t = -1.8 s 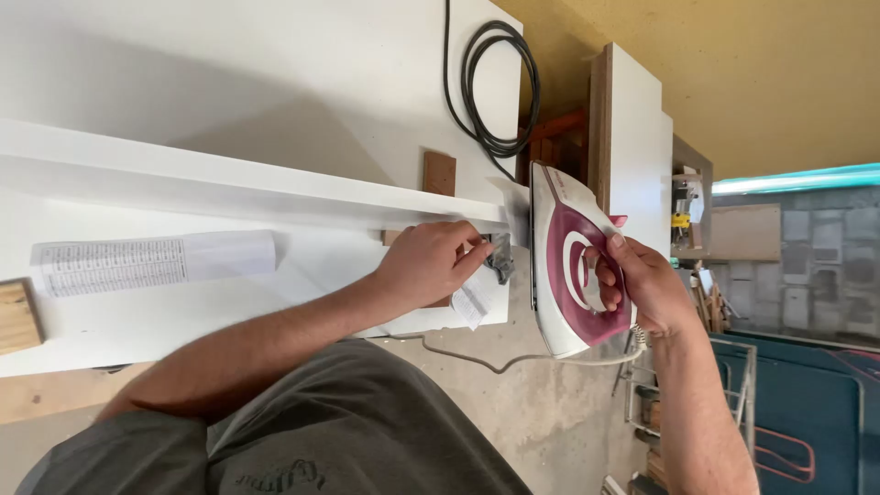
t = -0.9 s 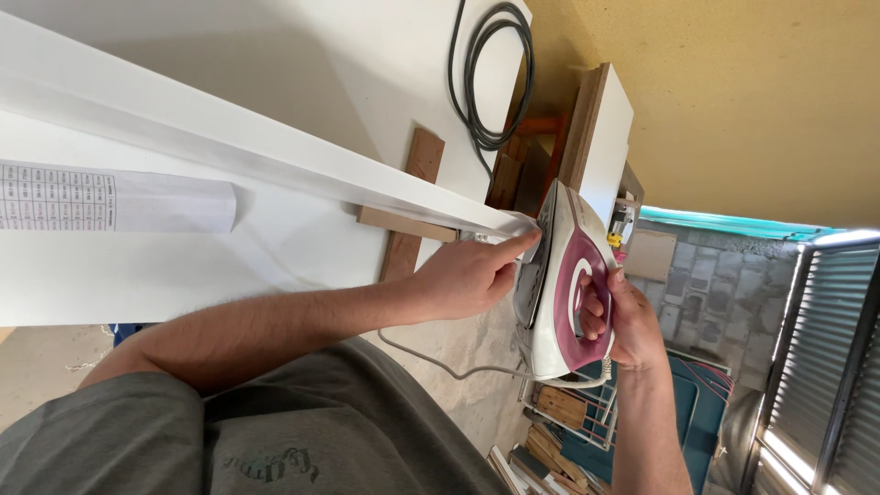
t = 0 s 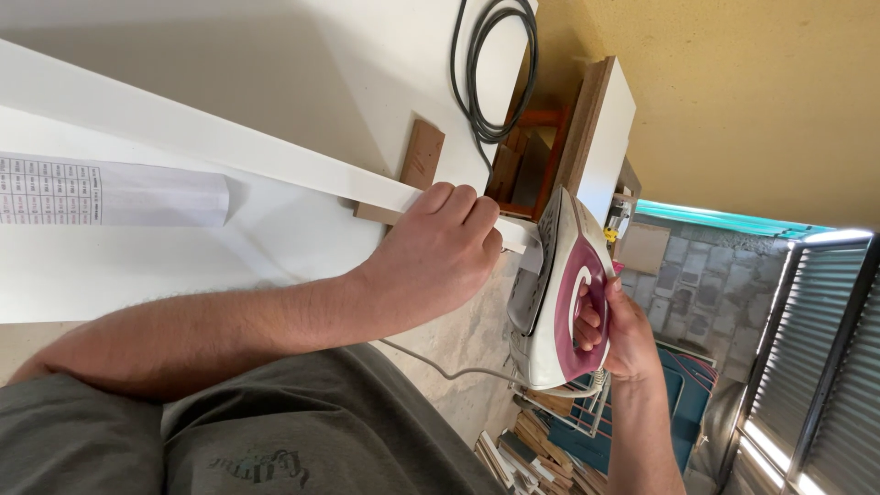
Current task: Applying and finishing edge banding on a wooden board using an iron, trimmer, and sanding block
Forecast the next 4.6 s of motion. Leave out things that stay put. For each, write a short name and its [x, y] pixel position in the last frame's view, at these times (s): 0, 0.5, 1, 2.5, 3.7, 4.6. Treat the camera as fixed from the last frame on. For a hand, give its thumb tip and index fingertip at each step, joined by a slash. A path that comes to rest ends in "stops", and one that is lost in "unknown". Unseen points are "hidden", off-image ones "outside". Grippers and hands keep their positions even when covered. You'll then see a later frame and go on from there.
white and purple clothes iron: [561, 292] [560, 289] [561, 289] [570, 281] [570, 255] [571, 227]
small scorched piece of paper: [531, 253] [531, 253] [531, 253] [566, 218] [520, 225] [539, 227]
left hand: [472, 233]/[464, 249] [475, 236]/[471, 248] [478, 235]/[475, 245] [543, 228]/[557, 190] [502, 249]/[507, 199] [530, 262]/[529, 202]
right hand: [615, 281]/[579, 294] [611, 277]/[572, 291] [614, 278]/[576, 292] [552, 299]/[560, 304] [543, 277]/[555, 278] [539, 253]/[551, 257]

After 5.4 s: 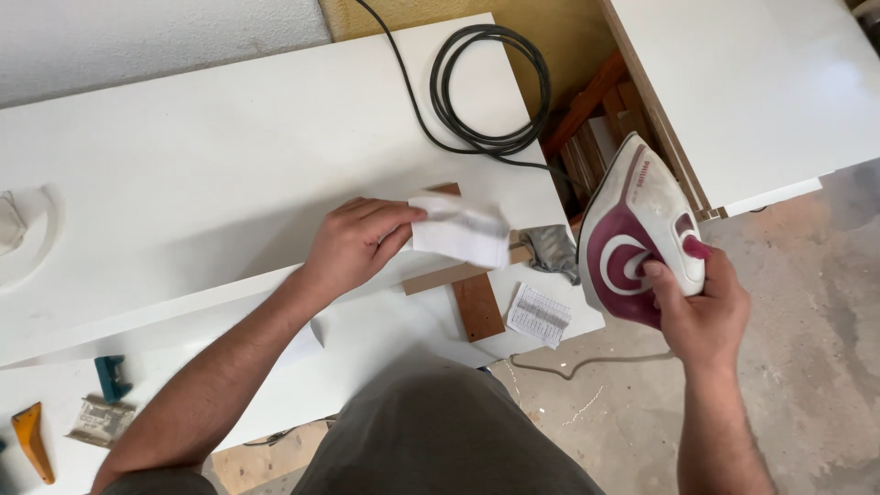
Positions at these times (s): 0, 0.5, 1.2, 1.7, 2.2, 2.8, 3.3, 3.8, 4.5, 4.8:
white and purple clothes iron: [639, 237] [504, 246] [445, 238] [460, 224] [491, 214] [493, 218] [489, 223] [481, 223] [493, 221] [495, 221]
small scorched piece of paper: [459, 231] [419, 243] [391, 236] stops
left hand: [407, 222]/[419, 217] [377, 246]/[377, 251] [325, 271]/[313, 256] [293, 260]/[292, 266] [283, 262]/[284, 270] [279, 260]/[281, 267] [280, 259]/[281, 265] [288, 263]/[287, 255] stops
right hand: [653, 267]/[682, 260] [532, 190]/[535, 222] [442, 173]/[459, 216] [463, 169]/[471, 213] [502, 163]/[507, 214] [508, 166]/[510, 222] [503, 173]/[508, 226] [489, 166]/[501, 226] [503, 168]/[510, 222] [505, 169]/[511, 220]

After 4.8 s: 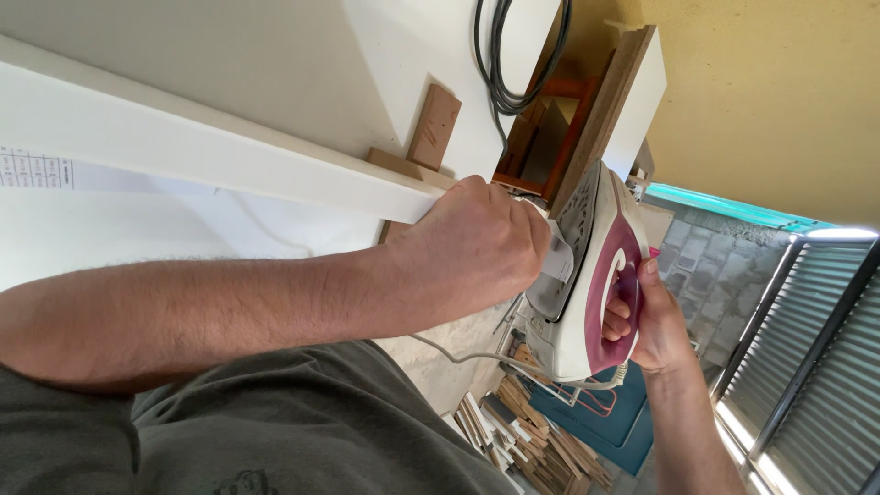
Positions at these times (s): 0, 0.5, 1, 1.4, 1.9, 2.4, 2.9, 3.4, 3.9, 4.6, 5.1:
white and purple clothes iron: [590, 276] [590, 277] [586, 277] [587, 276] [591, 273] [583, 276] [614, 296] [599, 302] [599, 300] [575, 295] [644, 326]
left hand: [488, 232]/[498, 228] [489, 233]/[498, 228] [492, 230]/[501, 227] [489, 227]/[502, 225] [488, 227]/[502, 226] [530, 242]/[533, 252] [566, 247]/[553, 254] [528, 247]/[530, 237] [522, 246]/[521, 245] [543, 323]/[513, 300] [527, 278]/[499, 292]
right hand: [650, 269]/[609, 291] [651, 263]/[608, 287] [651, 271]/[610, 296] [652, 269]/[608, 291] [649, 259]/[605, 283] [643, 265]/[592, 278] [646, 301]/[627, 309] [626, 291]/[610, 312] [616, 295]/[608, 302] [599, 290]/[599, 292] [666, 324]/[658, 330]

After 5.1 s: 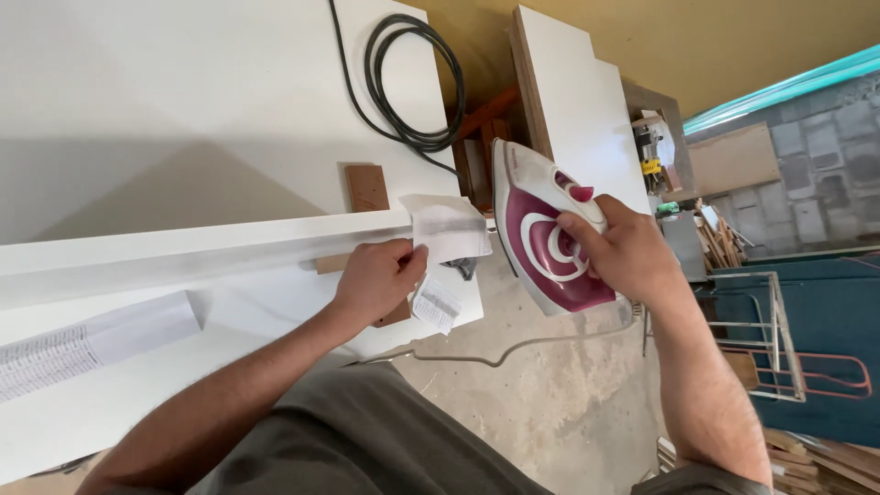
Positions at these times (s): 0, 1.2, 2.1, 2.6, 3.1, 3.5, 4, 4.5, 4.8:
white and purple clothes iron: [555, 234] [474, 234] [472, 238] [473, 235] [490, 233] [484, 229] [470, 228] [469, 235] [469, 239]
small scorched piece of paper: [448, 228] [419, 230] stops
left hand: [424, 253]/[413, 279] [372, 227]/[379, 229] [371, 229]/[391, 226] [368, 228]/[387, 224] [369, 228]/[389, 218] stops
right hand: [563, 217]/[582, 230] [471, 220]/[497, 220] [472, 223]/[502, 220] [477, 217]/[504, 211] [494, 218]/[521, 210] [486, 213]/[513, 210] [473, 214]/[495, 202] [475, 220]/[504, 219] [466, 228]/[502, 226]

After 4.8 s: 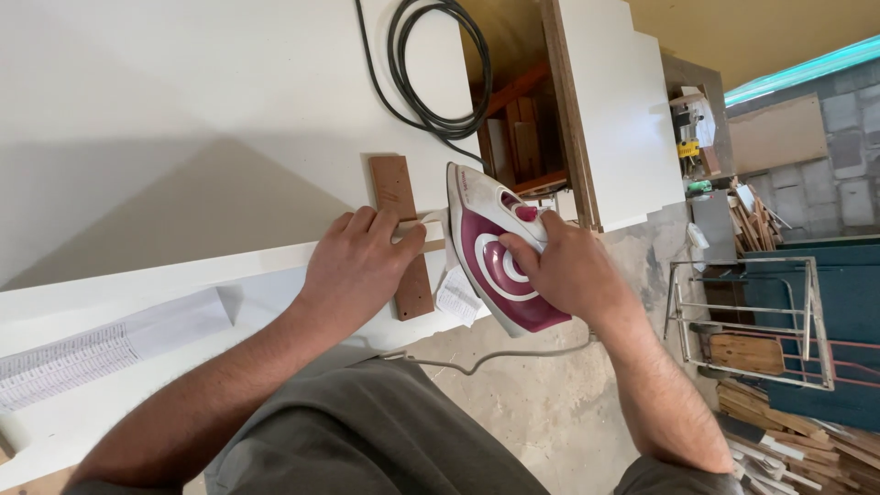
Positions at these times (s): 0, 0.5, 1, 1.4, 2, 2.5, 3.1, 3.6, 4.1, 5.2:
white and purple clothes iron: [502, 250] [504, 240] [532, 238] [539, 237] [612, 227] [581, 239] [551, 239] [539, 232] [502, 226] [511, 229]
small scorched piece of paper: [441, 231] [441, 231] [441, 231] [441, 231] [465, 224] [375, 148] [445, 214] [438, 231] [429, 236] [446, 240]
left hand: [399, 238]/[423, 230] [397, 240]/[424, 232] [398, 236]/[411, 237] [457, 283]/[429, 281] [471, 257]/[455, 274] [388, 187]/[374, 208] [432, 246]/[423, 267] [428, 266]/[415, 273] [416, 274]/[414, 271] [299, 248]/[296, 233]
right hand: [500, 242]/[537, 236] [509, 222]/[537, 212] [539, 227]/[564, 217] [541, 223]/[563, 216] [631, 213]/[641, 233] [623, 226]/[600, 242] [607, 216]/[562, 237] [595, 197]/[548, 225] [539, 185]/[512, 220] [545, 193]/[526, 229]

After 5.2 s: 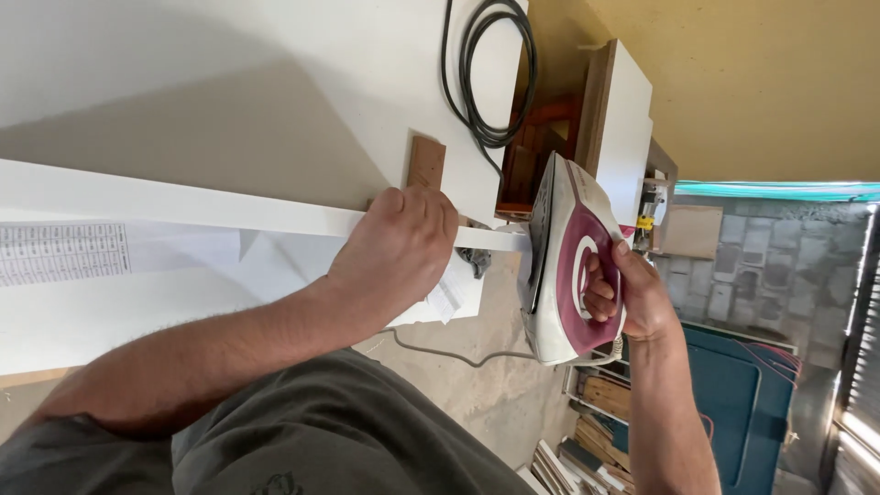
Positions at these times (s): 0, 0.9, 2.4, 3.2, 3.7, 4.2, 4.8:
white and purple clothes iron: [575, 263] [579, 263] [576, 263] [595, 273] [596, 279] [583, 278] [564, 270]
left hand: [427, 226]/[425, 210] [424, 235]/[433, 207] [424, 233]/[434, 206] [500, 268]/[545, 241] [509, 250]/[502, 255] [492, 254]/[503, 240] [501, 250]/[514, 242]
right hand: [620, 244]/[587, 266] [627, 245]/[593, 268] [626, 248]/[592, 269] [648, 261]/[606, 277] [615, 269]/[609, 283] [599, 269]/[596, 273] [579, 266]/[584, 270]

